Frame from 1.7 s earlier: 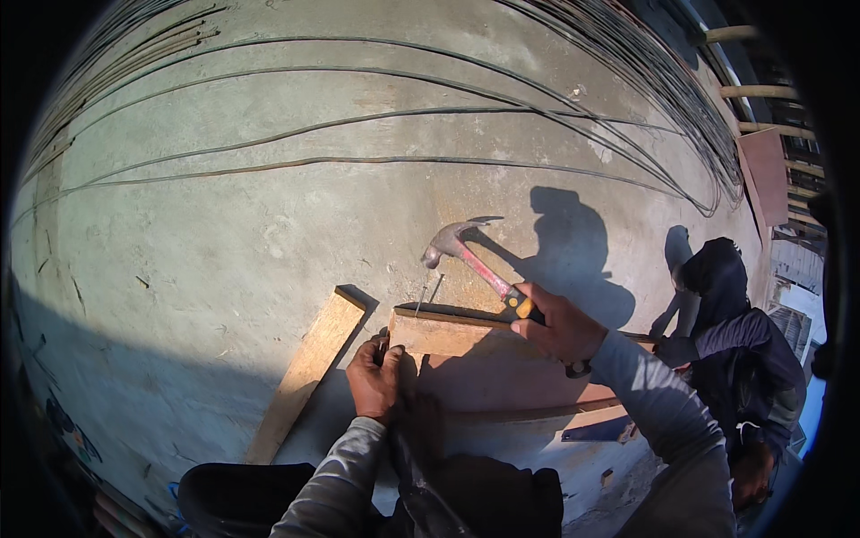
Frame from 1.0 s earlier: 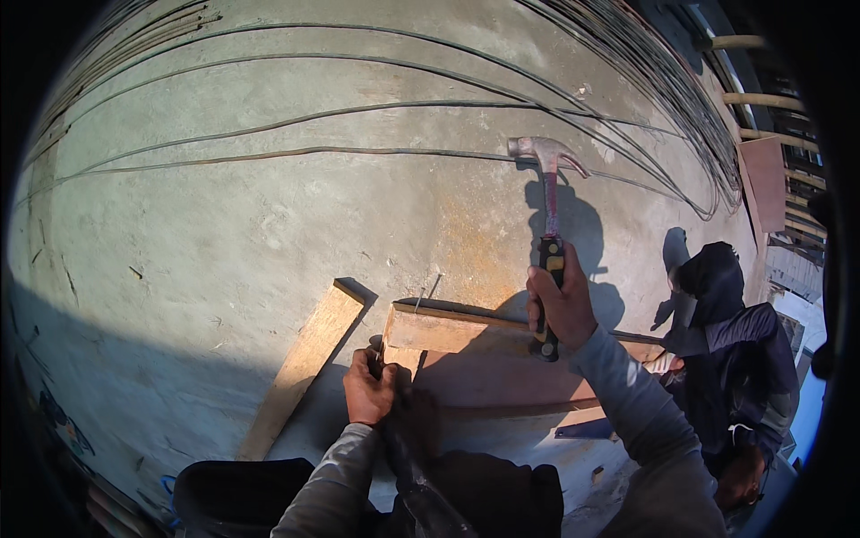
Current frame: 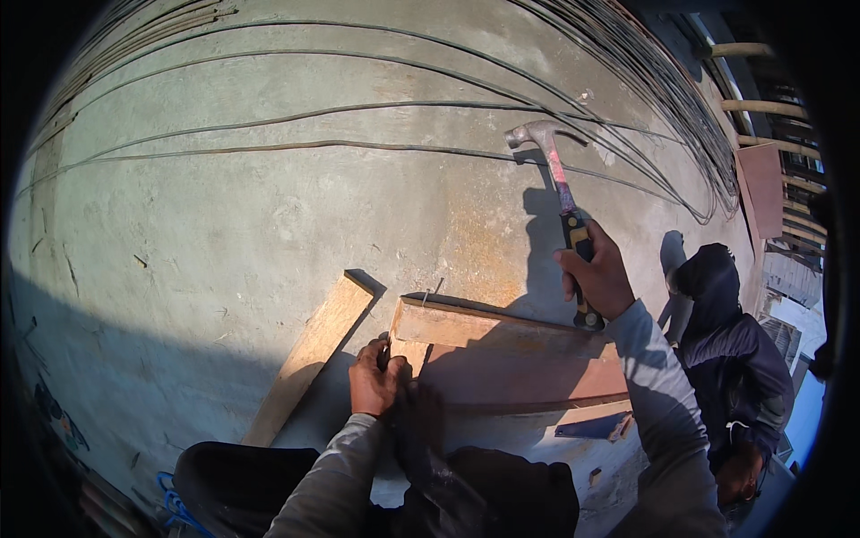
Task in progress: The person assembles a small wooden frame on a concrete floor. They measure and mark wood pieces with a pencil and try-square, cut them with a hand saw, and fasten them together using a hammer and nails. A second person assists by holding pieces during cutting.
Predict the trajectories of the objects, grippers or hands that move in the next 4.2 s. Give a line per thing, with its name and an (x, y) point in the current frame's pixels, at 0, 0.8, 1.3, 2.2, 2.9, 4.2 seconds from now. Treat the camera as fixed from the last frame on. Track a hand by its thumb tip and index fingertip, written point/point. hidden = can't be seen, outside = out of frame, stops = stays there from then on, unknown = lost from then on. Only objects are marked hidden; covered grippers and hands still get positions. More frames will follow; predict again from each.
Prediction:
claw hammer with red neck and black-yellow grip: (567, 208) (583, 195) (567, 221) (487, 303) (473, 229) (367, 272)
left hand: (399, 361)/(385, 343) (400, 360)/(386, 345) (401, 361)/(385, 346) (401, 359)/(385, 344) (389, 362)/(383, 355) outside
right hand: (558, 260)/(567, 248) (554, 259)/(560, 244) (540, 273)/(548, 262) (530, 307)/(532, 288) (514, 285)/(519, 262) (417, 271)/(391, 247)

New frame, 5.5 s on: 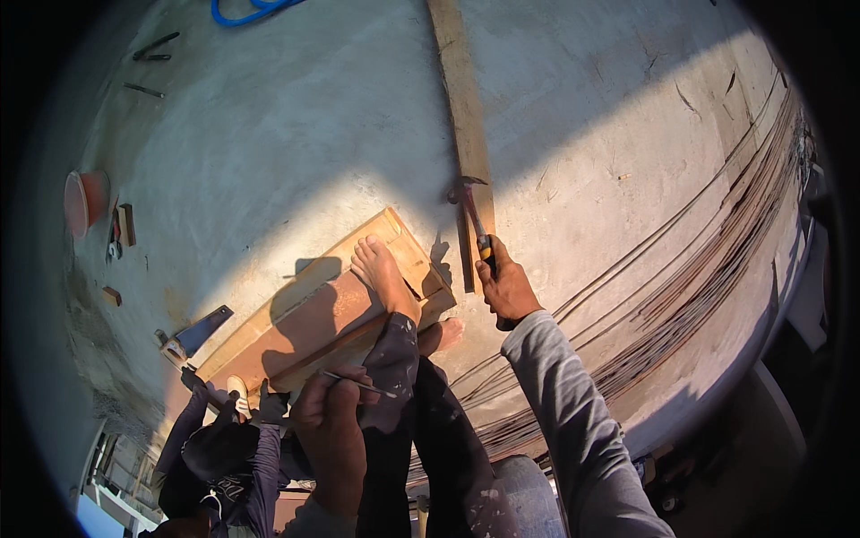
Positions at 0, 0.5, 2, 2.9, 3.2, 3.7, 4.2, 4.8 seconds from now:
claw hammer with red neck and black-yellow grip: (478, 231) (486, 220) (359, 171) (353, 123) (358, 161) (361, 93) (368, 188) (364, 121)
steel nail: (360, 385) (345, 206) (346, 206) (349, 213) stops
left hand: (346, 378)/(358, 371) (355, 213)/(362, 214) (373, 211)/(372, 208) (371, 227)/(368, 223) (345, 283)/(329, 261) (355, 292)/(329, 262) stops
right hand: (480, 263)/(489, 238) (504, 257)/(509, 224) (388, 186)/(379, 155) (383, 170)/(375, 134) (390, 184)/(374, 151) (378, 160)/(377, 120) (387, 197)/(368, 167) (385, 172)/(370, 135)

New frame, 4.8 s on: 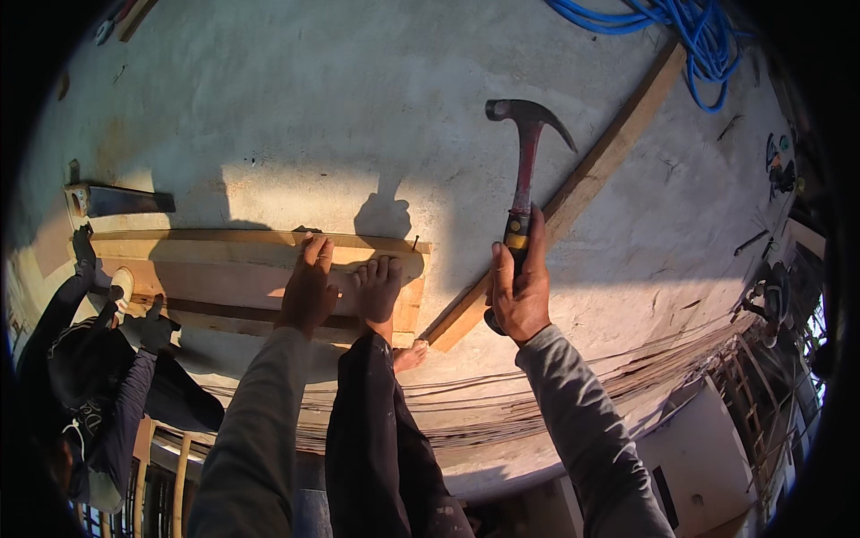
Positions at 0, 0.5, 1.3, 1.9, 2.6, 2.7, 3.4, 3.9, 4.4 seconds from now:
claw hammer with red neck and black-yellow grip: (521, 199) (470, 246) (486, 212) (464, 240) (610, 423) (616, 439) hidden hidden (151, 18)
left hand: (326, 283)/(330, 240) (325, 284)/(330, 239) (322, 283)/(331, 239) (320, 283)/(329, 241) (326, 487)/(316, 470) (328, 494)/(319, 477) (463, 505)/(453, 481) (554, 466)/(540, 432) (554, 228)/(554, 266)
right hand: (501, 260)/(512, 213) (481, 275)/(492, 227) (492, 253)/(503, 221) (486, 267)/(500, 234) (584, 449)/(594, 441) (593, 461)/(601, 454) unknown

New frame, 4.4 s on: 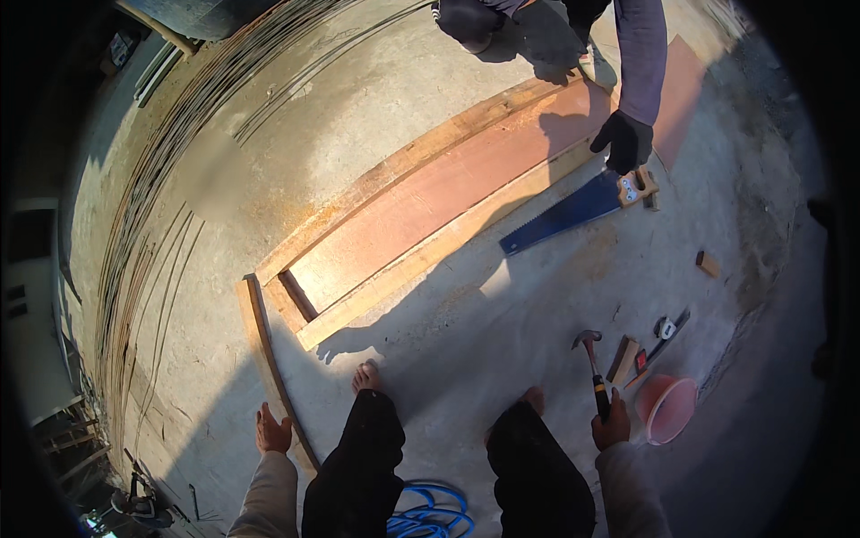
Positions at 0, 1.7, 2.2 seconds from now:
claw hammer with red neck and black-yellow grip: (597, 374) hidden (584, 348)
long wooden plank: (279, 397) (267, 50) (483, 252)
right hand: (597, 421)/(613, 392) (543, 396)/(591, 310) (560, 391)/(585, 363)

